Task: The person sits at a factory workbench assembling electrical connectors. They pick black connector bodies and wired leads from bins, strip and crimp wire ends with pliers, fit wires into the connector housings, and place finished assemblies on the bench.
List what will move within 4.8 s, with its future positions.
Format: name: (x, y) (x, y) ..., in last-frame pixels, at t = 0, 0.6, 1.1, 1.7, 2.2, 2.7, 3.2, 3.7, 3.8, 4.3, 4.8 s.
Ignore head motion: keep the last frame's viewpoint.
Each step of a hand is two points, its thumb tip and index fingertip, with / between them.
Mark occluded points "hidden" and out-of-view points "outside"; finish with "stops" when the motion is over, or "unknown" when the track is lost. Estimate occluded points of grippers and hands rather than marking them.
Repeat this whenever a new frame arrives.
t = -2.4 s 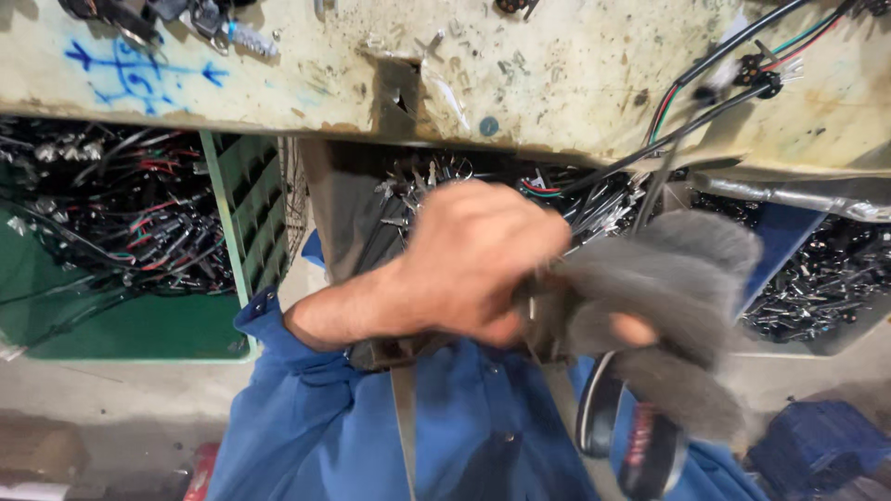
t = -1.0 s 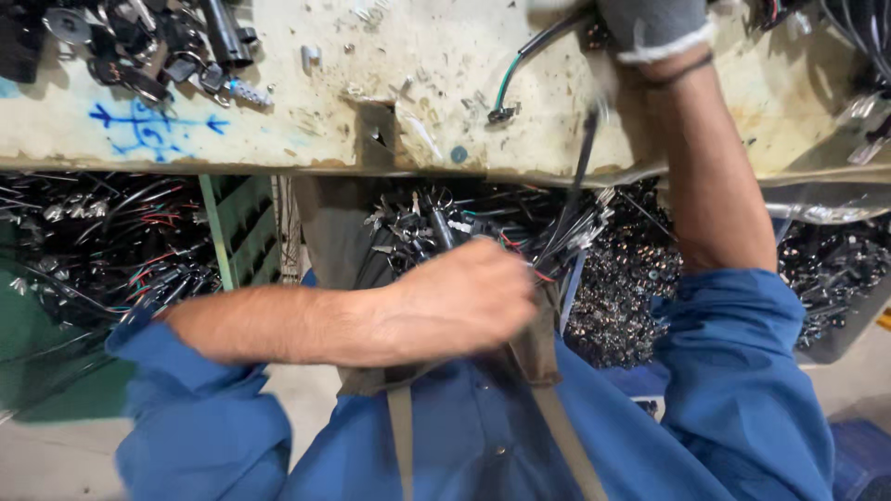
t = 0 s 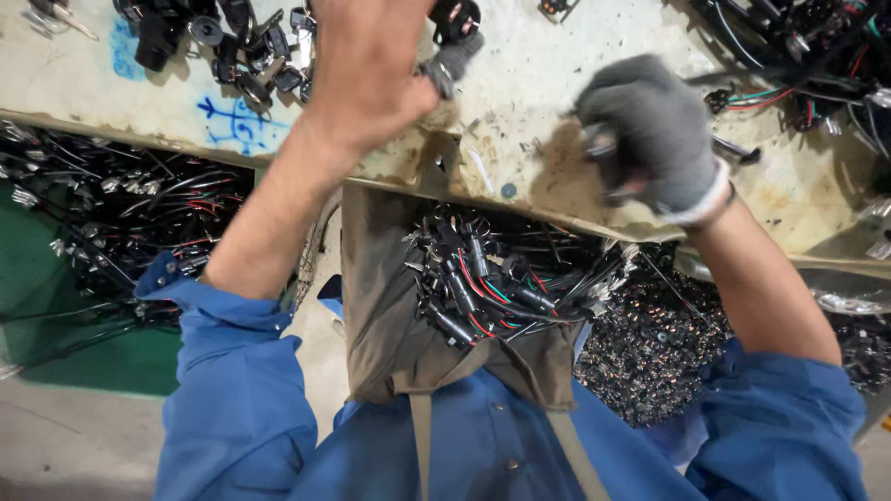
pliers with black and red handles: (610, 156) (737, 236) (578, 359) (670, 245) (634, 194) (606, 228) (669, 306) (700, 278) (699, 268) (789, 267) (586, 280)
black cylindrical switch body: (451, 21) (499, 236) (506, 282) (519, 303) hidden hidden hidden hidden hidden hidden hidden
black lead with colored wires: (717, 143) (686, 172) (658, 199) (590, 186) hidden hidden hidden hidden hidden hidden hidden
black cylindrical switch body: hidden hidden hidden hidden hidden (430, 107) (490, 261) hidden hidden hidden hidden
black lead with colored wires: hidden (684, 114) (684, 114) (684, 114) (700, 105) (633, 134) (543, 172) (522, 172) (518, 172) (580, 192) (653, 217)
black cylindrical switch body: hidden hidden hidden hidden hidden hidden hidden hidden hidden (375, 97) (515, 287)
left hand: (456, 59)/(437, 18) (520, 271)/(508, 225) (523, 289)/(515, 266) (546, 290)/(574, 280) (445, 154)/(475, 121) (483, 118)/(465, 96) (494, 285)/(477, 240) unknown
right hand: (588, 121)/(585, 105) (573, 214)/(570, 189) (557, 318)/(567, 300) (664, 281)/(653, 278) (607, 209)/(609, 195) (608, 216)/(598, 200) (602, 276)/(618, 267) (630, 227)/(658, 246) (626, 227)/(657, 242) (704, 245)/(715, 244) (550, 273)/(556, 247)

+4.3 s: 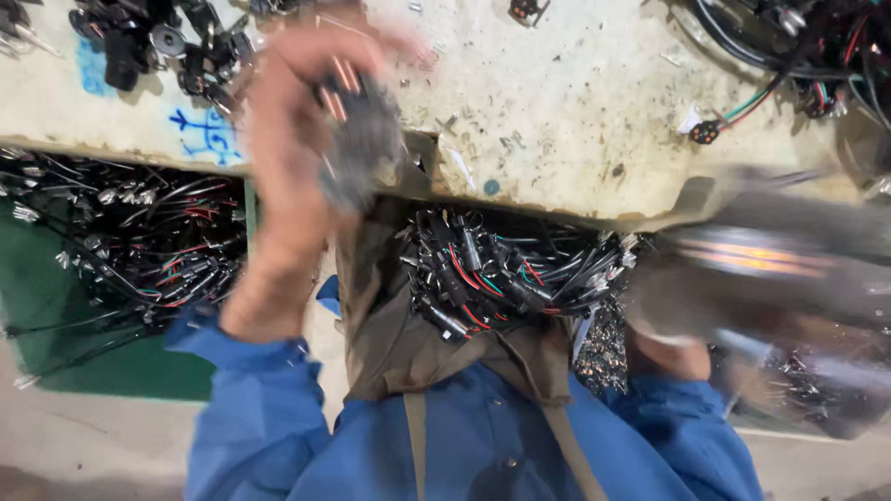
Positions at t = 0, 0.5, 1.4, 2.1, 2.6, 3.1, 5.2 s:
pliers with black and red handles: (780, 264) (575, 278) (681, 259) (594, 123) (606, 197) (610, 307) hidden
black lead with colored wires: (562, 189) (638, 214) (577, 153) hidden hidden hidden hidden
black cylindrical switch body: (345, 100) (505, 286) (504, 289) hidden hidden hidden hidden
black cylindrical switch body: hidden hidden hidden hidden (428, 208) (501, 288) hidden
black lead with colored wires: hidden hidden hidden (713, 31) (677, 54) (546, 180) (589, 238)
left hand: (328, 126)/(337, 109) (507, 314)/(490, 260) (528, 284)/(532, 262) unknown
right hand: (688, 244)/(702, 240) (537, 272)/(543, 245) (627, 269)/(631, 262) (581, 132)/(567, 117) (569, 193)/(570, 168) (544, 283)/(563, 282) outside

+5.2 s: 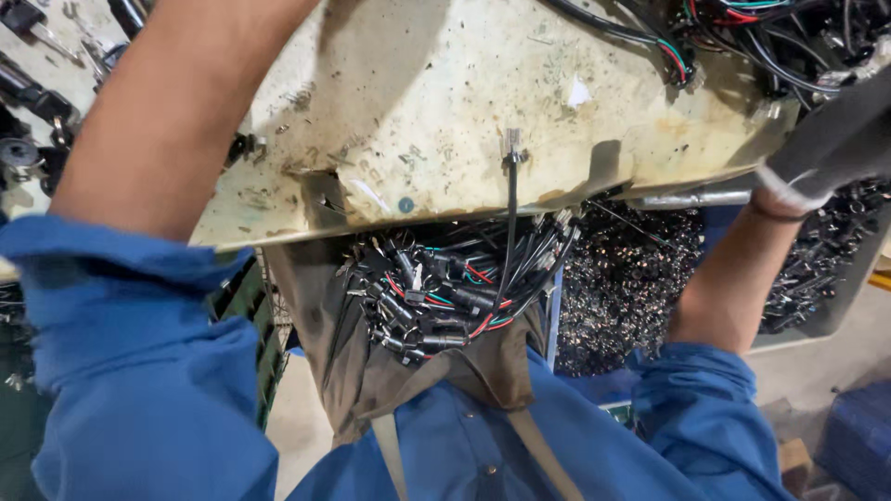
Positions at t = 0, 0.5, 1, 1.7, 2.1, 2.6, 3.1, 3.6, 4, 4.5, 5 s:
pliers with black and red handles: hidden (500, 69) (512, 196) (572, 236) (615, 266) (586, 218) (672, 238) (670, 199) (739, 162) (668, 138) (662, 113)
black cylindrical switch body: hidden hidden hidden (392, 302) (496, 279) (521, 243) (505, 269) (490, 289) (372, 252) (464, 323) hidden
black lead with colored wires: hidden hidden hidden hidden (598, 131) (609, 134) (590, 144) (571, 154) (460, 150) hidden hidden
black lead with colored wires: (613, 28) (613, 28) (613, 28) (613, 28) (613, 28) (613, 28) (613, 28) (613, 28) (613, 28) (613, 28) (578, 140)
right hand: (825, 43)/(842, 32) (491, 47)/(489, 12) (511, 206)/(501, 174) (602, 226)/(619, 193) (546, 234)/(572, 226) (540, 219)/(549, 206) (654, 244)/(658, 250) (633, 205)/(636, 204) (699, 133)/(742, 119) (695, 121)/(687, 118) (671, 59)/(663, 56)

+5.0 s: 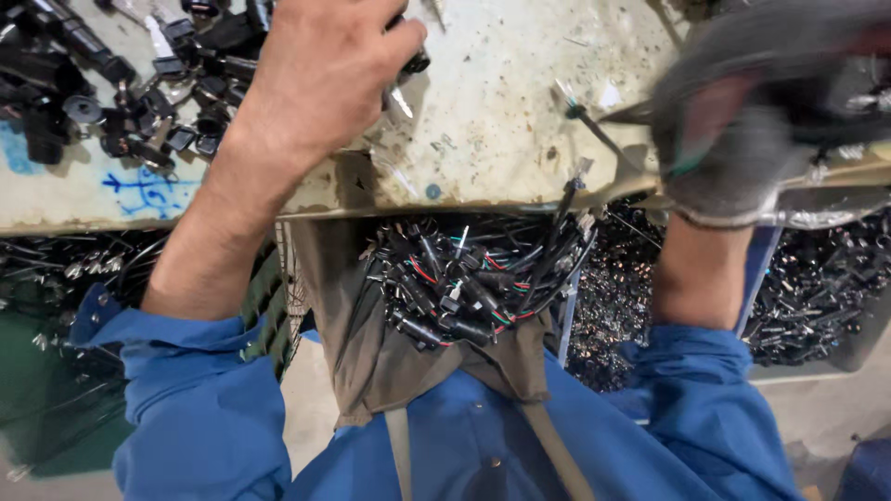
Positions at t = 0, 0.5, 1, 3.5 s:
pliers with black and red handles: (703, 118) (550, 156) (554, 256) (341, 168)
black cylindrical switch body: (406, 56) (377, 246) (457, 266) hidden
black lead with colored wires: (613, 146) (631, 34) (505, 149) hidden
left hand: (377, 65)/(395, 42) (415, 262)/(406, 255) (480, 319)/(442, 245) (363, 147)/(362, 114)
right hand: (717, 64)/(709, 61) (518, 130)/(509, 109) (488, 260)/(504, 240) unknown

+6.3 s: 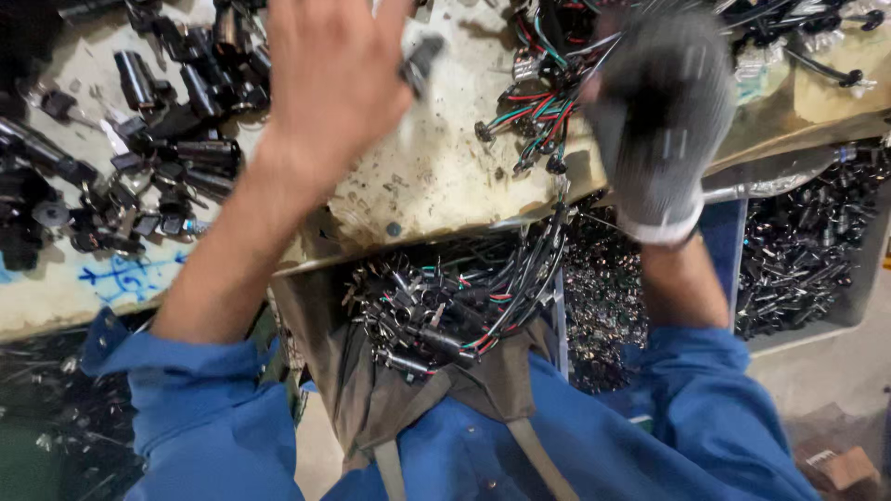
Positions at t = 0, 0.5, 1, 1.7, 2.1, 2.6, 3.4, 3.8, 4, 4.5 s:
pliers with black and red handles: (661, 97) (571, 148) (508, 184) (555, 150) (457, 208) (485, 157) (451, 291) (497, 269) (480, 289) hidden
bunch of black wired leads: (585, 70) (625, 45) (654, 1) (654, 1) (654, 1) (654, 1) hidden hidden hidden hidden
black cylindrical switch body: hidden hidden (367, 50) (323, 258) (296, 289) (287, 319) (411, 296) (426, 299) (431, 298) (383, 292)
black lead with colored wires: hidden hidden hidden hidden (615, 78) (575, 117) (521, 170) (504, 179) (505, 182) (452, 189)
right hand: (595, 86)/(616, 71) (639, 37)/(648, 16) (522, 149)/(530, 137) (526, 148)/(547, 92) (469, 203)/(440, 175) (475, 92)/(493, 103) (447, 286)/(439, 266) (444, 288)/(445, 263) (445, 290)/(441, 267) (575, 238)/(584, 211)

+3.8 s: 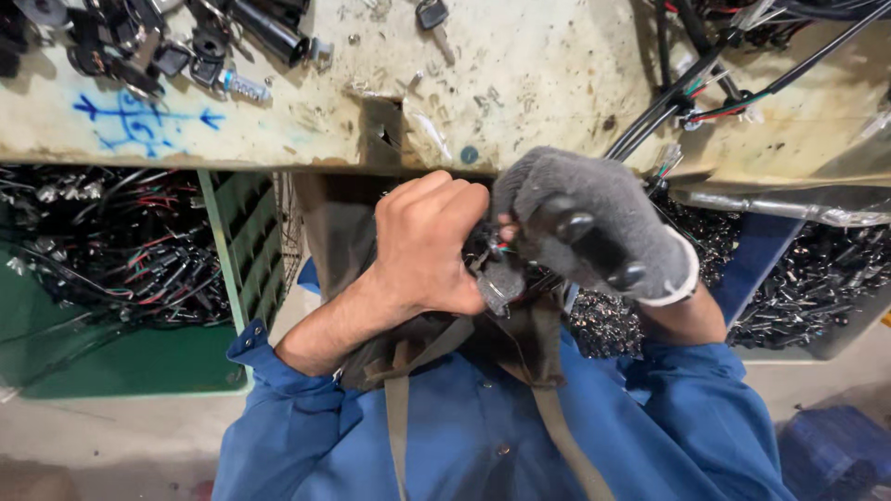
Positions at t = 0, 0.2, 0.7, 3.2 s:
pliers with black and red handles: (585, 244) (556, 260) hidden (609, 125)
black cylindrical switch body: (480, 248) (485, 247) (435, 227) hidden
black lead with colored wires: (633, 139) (633, 143) (565, 132) hidden
left hand: (508, 237)/(470, 226) (506, 239)/(466, 226) (460, 224)/(470, 242) unknown
right hand: (512, 245)/(526, 219) (511, 247)/(521, 222) (743, 255)/(765, 223) (567, 94)/(574, 72)

